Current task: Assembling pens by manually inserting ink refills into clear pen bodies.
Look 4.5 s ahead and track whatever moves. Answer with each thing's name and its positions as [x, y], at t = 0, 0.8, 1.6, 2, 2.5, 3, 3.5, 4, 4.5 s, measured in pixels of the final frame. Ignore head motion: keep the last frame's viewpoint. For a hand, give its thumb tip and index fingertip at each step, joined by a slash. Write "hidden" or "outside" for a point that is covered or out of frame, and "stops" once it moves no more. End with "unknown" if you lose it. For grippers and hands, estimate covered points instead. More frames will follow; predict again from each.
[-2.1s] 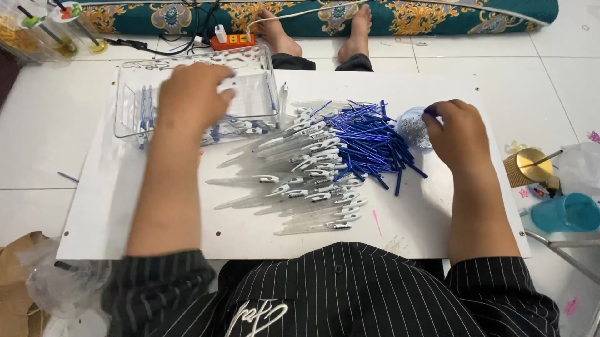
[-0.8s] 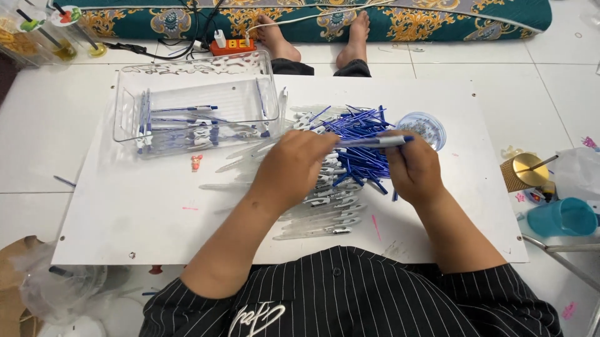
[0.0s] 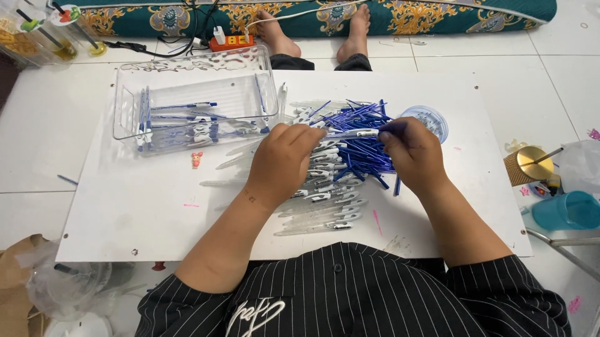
clear pen with white clip: [349, 135] [340, 154] hidden hidden hidden [332, 135] [339, 146] [345, 156] [342, 158]
left hand: [304, 144]/[321, 136] [332, 161]/[342, 154] [316, 150]/[347, 138] [314, 149]/[342, 139] [324, 154]/[348, 148] [307, 143]/[331, 136] [311, 148]/[341, 137] [328, 156]/[340, 160] [330, 159]/[335, 163]
right hand: [388, 134]/[383, 129] [358, 155]/[353, 159] [390, 129]/[384, 145] [383, 130]/[379, 132] [359, 156]/[356, 150] [390, 132]/[383, 127] [383, 140]/[378, 126] [354, 163]/[350, 153] [350, 165]/[347, 160]

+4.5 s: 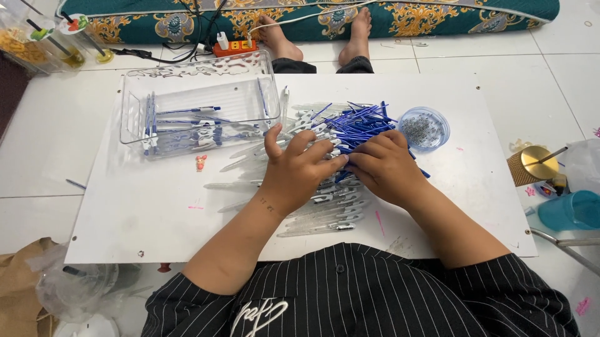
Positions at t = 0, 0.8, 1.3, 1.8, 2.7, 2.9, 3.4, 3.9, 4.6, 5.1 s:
clear pen with white clip: [191, 110] [191, 110] [191, 110] [191, 110] [225, 108] [230, 107] [287, 68] [353, 160] [340, 144] [333, 134]
left hand: [330, 159]/[336, 164] [333, 170]/[336, 160] [291, 224]/[282, 175] [267, 207]/[269, 171] [216, 128]/[227, 115] [230, 113]/[232, 105] [287, 75]/[299, 63] [351, 165]/[364, 145] [328, 148]/[353, 141] [318, 143]/[334, 138]
right hand: [351, 165]/[347, 161] [421, 136]/[429, 140] [415, 131]/[425, 120] [416, 133]/[427, 96] [406, 142]/[401, 126] [402, 139]/[398, 126] [393, 130]/[397, 111] [364, 161]/[361, 153] [402, 136]/[394, 145] [385, 143]/[384, 130]

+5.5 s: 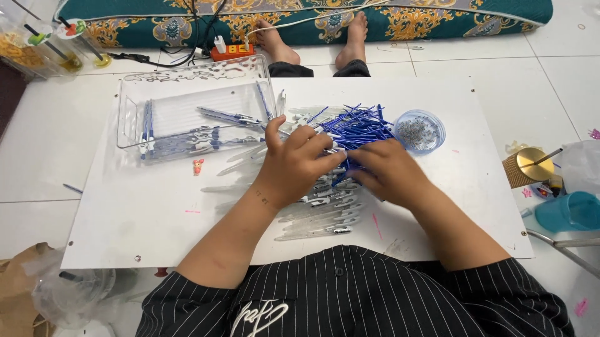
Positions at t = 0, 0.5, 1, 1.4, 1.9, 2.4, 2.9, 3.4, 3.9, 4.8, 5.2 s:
clear pen with white clip: [336, 154] [344, 157] [340, 156] [334, 145] [334, 145] [342, 156] [331, 143] [330, 141] hidden hidden hidden
clear pen with white clip: [228, 114] [228, 114] [228, 114] [228, 114] [228, 114] [228, 114] [228, 114] [228, 114] [228, 114] [238, 105] [286, 103]
blue ink refill: hidden hidden [356, 160] [412, 135] hidden hidden hidden hidden hidden hidden hidden
left hand: [329, 149]/[337, 159] [337, 157]/[345, 162] [335, 159]/[343, 159] [320, 152]/[334, 150] [316, 151]/[331, 151] [333, 160]/[345, 158] [319, 154]/[333, 150] [320, 160]/[331, 149] [238, 104]/[246, 88] [231, 108]/[231, 101] [287, 124]/[291, 104]
right hand: [352, 172]/[347, 155] [348, 166]/[344, 156] [360, 163]/[356, 163] [426, 137]/[413, 141] [389, 143]/[396, 144] [352, 167]/[350, 164] [390, 129]/[388, 125] [421, 127]/[426, 118] [428, 120]/[430, 114] [408, 133]/[406, 122] [382, 136]/[380, 125]

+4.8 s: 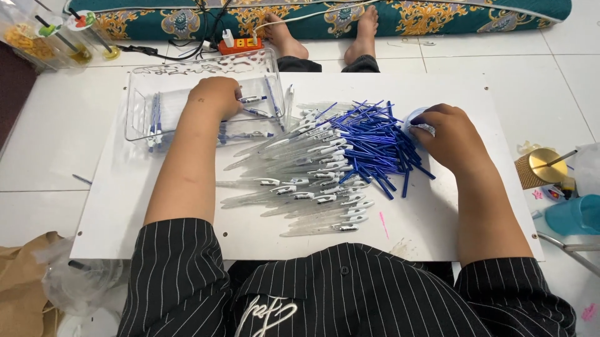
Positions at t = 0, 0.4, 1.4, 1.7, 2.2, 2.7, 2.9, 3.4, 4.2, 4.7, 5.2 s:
clear pen with white clip: [246, 99] [296, 99] [358, 141] [364, 138] [342, 117] [333, 125] [340, 127] [357, 144] [359, 146] [350, 139] hidden
blue ink refill: hidden hidden hidden [381, 139] [407, 112] [393, 123] [395, 122] [386, 129] hidden hidden hidden
left hand: [238, 103]/[239, 95] [294, 119]/[299, 99] [345, 161]/[365, 147] [334, 156]/[363, 142] [313, 136]/[333, 120] [322, 136]/[325, 119] [319, 137]/[324, 125] [338, 152]/[345, 145] [346, 144]/[352, 147] [327, 141]/[332, 135] [323, 159]/[321, 143]
right hand: [417, 131]/[415, 120] [391, 134]/[389, 122] [380, 145]/[377, 147] [393, 132]/[390, 139] [445, 101]/[432, 116] [409, 115]/[400, 130] [412, 111]/[405, 122] [393, 131]/[393, 123] [360, 158]/[354, 142] [395, 134]/[389, 125] [431, 130]/[434, 120]

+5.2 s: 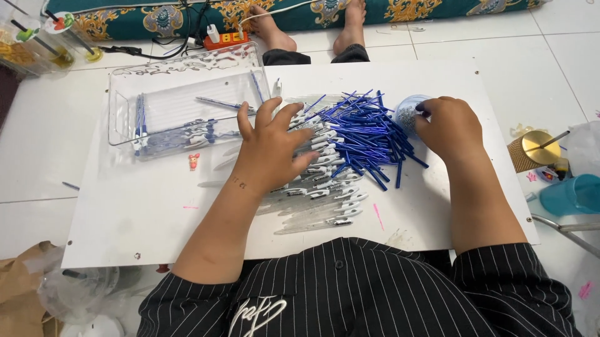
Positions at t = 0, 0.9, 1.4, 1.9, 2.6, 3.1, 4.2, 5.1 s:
clear pen with white clip: [223, 104] [240, 108] [305, 103] [342, 140] [314, 119] [332, 136] [334, 143] [313, 126]
left hand: [312, 154]/[309, 138] [231, 107]/[239, 102] [303, 119]/[308, 102] [333, 148]/[338, 135] [302, 129]/[306, 116] [313, 135]/[324, 135] [324, 136]/[330, 141] [302, 140]/[307, 131]
right hand: [420, 119]/[424, 108] [419, 108]/[419, 99] [381, 124]/[379, 111] [376, 136]/[368, 135] [397, 110]/[394, 108] [358, 144]/[352, 126] [353, 156]/[345, 144] [360, 170]/[348, 161]

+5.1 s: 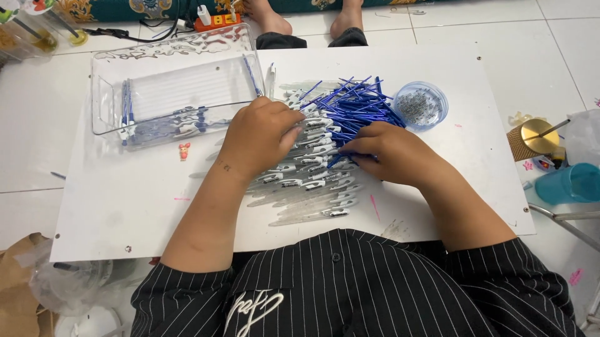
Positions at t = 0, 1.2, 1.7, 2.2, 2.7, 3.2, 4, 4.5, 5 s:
clear pen with white clip: [129, 108] hidden [166, 68] [275, 92] [308, 116] [301, 113] [296, 111] [264, 95] [297, 113]
blue ink refill: hidden hidden hidden hidden hidden [366, 119] [352, 122] [372, 108] hidden
left hand: [296, 129]/[301, 120] [146, 100]/[141, 109] [162, 84]/[165, 83] [284, 95]/[280, 83] [304, 119]/[296, 110] [291, 115]/[284, 105] [289, 111]/[282, 102] [254, 95]/[246, 87] [295, 115]/[291, 106]
right hand: [356, 160]/[344, 151] [422, 101]/[422, 100] [417, 94]/[413, 88] [370, 125]/[372, 111] [363, 126]/[365, 116] [385, 119]/[379, 121] [365, 124]/[360, 114] [386, 114]/[384, 102] [354, 133]/[351, 114]

